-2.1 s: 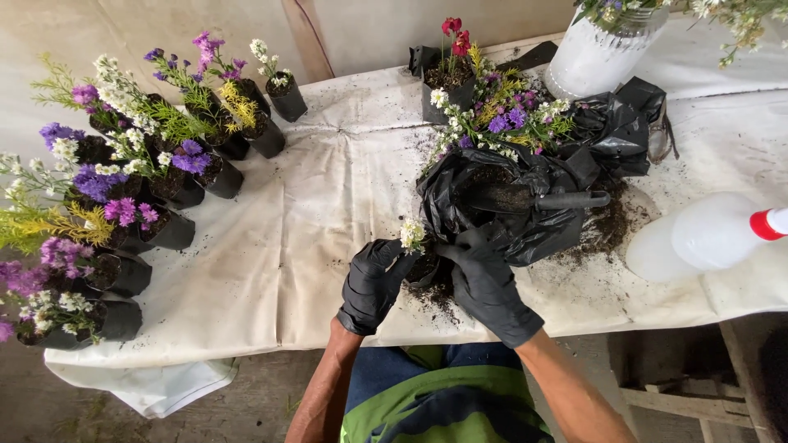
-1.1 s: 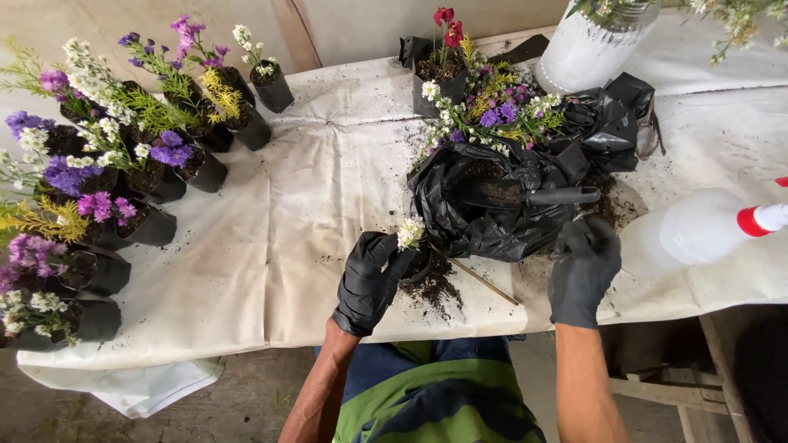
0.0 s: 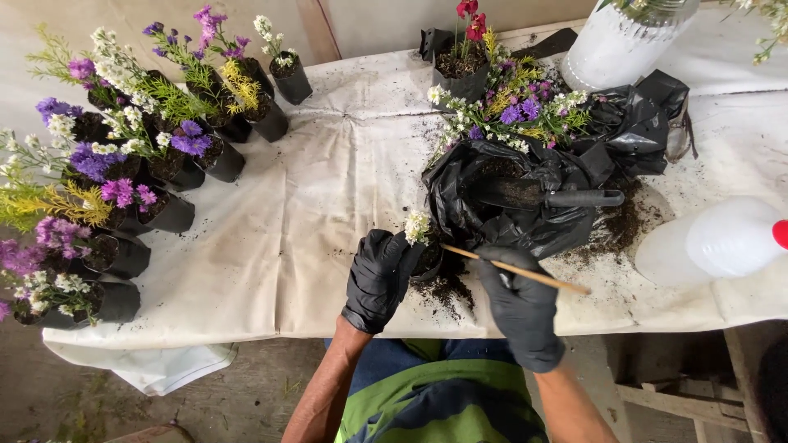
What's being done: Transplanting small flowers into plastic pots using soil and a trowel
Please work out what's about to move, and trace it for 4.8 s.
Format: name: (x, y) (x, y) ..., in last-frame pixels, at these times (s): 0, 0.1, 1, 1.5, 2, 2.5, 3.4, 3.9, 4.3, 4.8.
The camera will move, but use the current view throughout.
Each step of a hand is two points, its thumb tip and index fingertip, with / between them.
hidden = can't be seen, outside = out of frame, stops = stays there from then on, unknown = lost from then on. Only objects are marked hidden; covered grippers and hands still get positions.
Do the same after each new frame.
small black pot with white flower: (424, 257) (424, 256) (421, 256) (422, 261) (421, 259) (418, 252) (423, 254) (364, 271) (268, 288) (218, 294)
thin wooden stick: (515, 269) (502, 272) (497, 266) (501, 269) (502, 269) (494, 271) (541, 256) (445, 265) (366, 273) (264, 284)
left hand: (415, 250)/(409, 235) (416, 251)/(410, 236) (416, 252)/(410, 238) (415, 251)/(408, 234) (416, 251)/(406, 230) (412, 249)/(407, 232) (444, 275)/(390, 229) (390, 288)/(331, 253) (294, 286)/(238, 278) (247, 283)/(193, 280)
right hand: (479, 261)/(479, 257) (469, 261)/(470, 254) (466, 262)/(464, 257) (472, 261)/(470, 255) (468, 258)/(469, 253) (466, 274)/(465, 263) (527, 312)/(523, 299) unknown

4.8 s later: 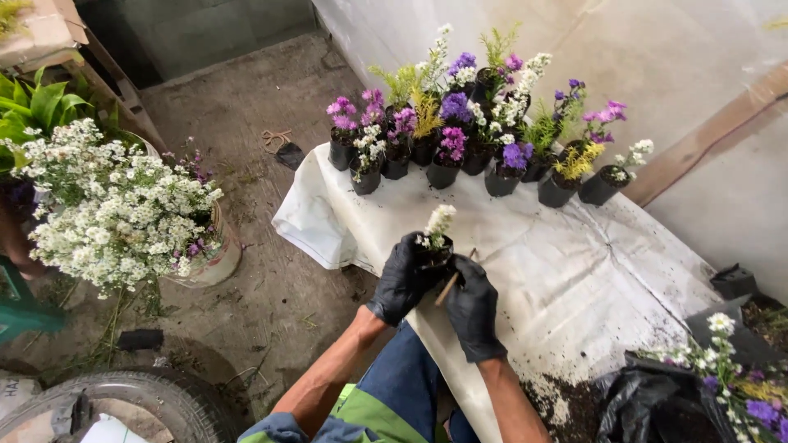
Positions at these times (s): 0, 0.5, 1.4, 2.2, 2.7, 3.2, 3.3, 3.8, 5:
small black pot with white flower: (432, 251) (422, 185) (416, 179) (415, 178) (415, 176) (415, 177) (414, 178) (415, 179) (415, 187)
thin wooden stick: (454, 278) (434, 205) (480, 205) (470, 201) (446, 158) (448, 167) (448, 169) (462, 182) (606, 272)
left hand: (462, 271)/(438, 230) (437, 194)/(419, 160) (418, 197)/(405, 162) (394, 184)/(394, 163) (410, 173)/(419, 172) (405, 185)/(421, 174) (404, 187)/(421, 176) (399, 193)/(401, 171) (496, 331)/(495, 296)
right hand: (449, 277)/(455, 259) (434, 201)/(436, 188) (471, 191)/(463, 185) (457, 187)/(458, 185) (431, 160)/(434, 160) (432, 160)/(434, 160) (436, 161)/(438, 161) (448, 172)/(448, 174) (593, 254)/(578, 240)

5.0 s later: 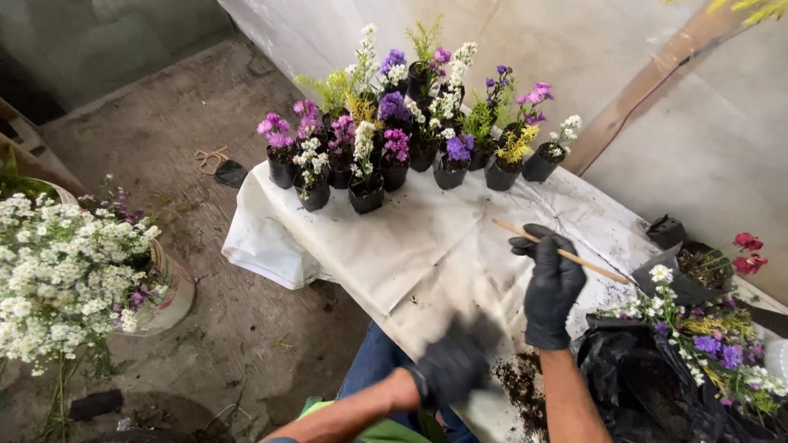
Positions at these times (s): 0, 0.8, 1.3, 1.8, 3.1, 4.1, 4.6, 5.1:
thin wooden stick: (561, 252) (653, 439) outside outside outside outside stops
left hand: (471, 324)/(464, 290) (545, 272)/(541, 236) (558, 330)/(561, 284) (498, 342)/(474, 294) (544, 410)/(552, 388) (537, 404)/(553, 390) stops
right hand: (548, 238)/(532, 226) (639, 412)/(610, 391) unknown

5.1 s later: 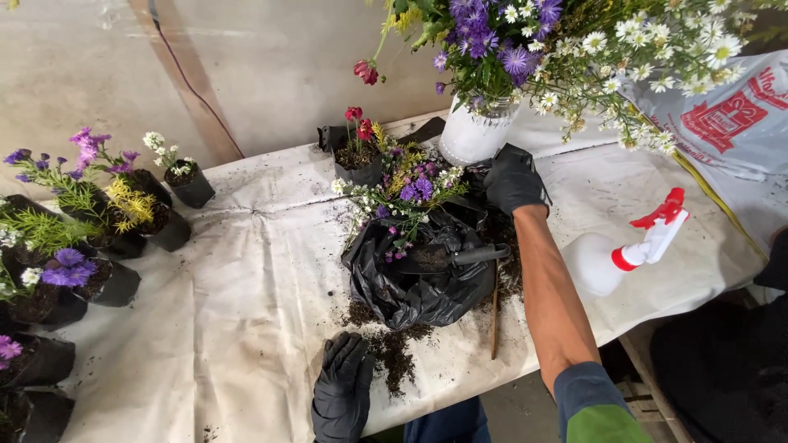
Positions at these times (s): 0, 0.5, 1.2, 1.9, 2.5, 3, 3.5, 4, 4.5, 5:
folded black plastic pot: hidden hidden (511, 163) (511, 163) (511, 163) (511, 163) (511, 163) (508, 164) (501, 160) (424, 266)
black bag of folded plastic pots: (492, 178) (472, 179) (452, 182) stops
flattened black plastic pot: hidden hidden hidden (483, 189) (475, 213) (477, 217) (494, 187) (497, 224) stops
right hand: (494, 188)/(490, 187) (491, 168)/(478, 163) (510, 214)/(508, 225) (505, 181)/(503, 169) (480, 203)/(473, 194) (471, 216)/(473, 195) (499, 196)/(499, 185) (494, 186)/(499, 176) (511, 182)/(511, 166) (450, 267)/(465, 245)

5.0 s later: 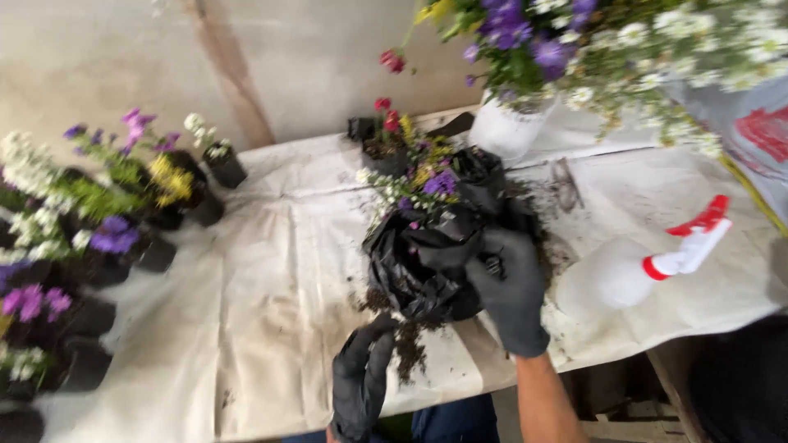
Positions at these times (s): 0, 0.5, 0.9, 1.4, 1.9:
folded black plastic pot: (443, 255) (385, 294) (387, 295) (385, 298) (378, 308)
left hand: (386, 338)/(389, 318) (370, 315)/(383, 306) (385, 326)/(389, 306) stops
right hand: (470, 258)/(486, 236) (425, 309)/(415, 294) (394, 328)/(393, 307) (393, 322)/(388, 314) (398, 324)/(384, 316)

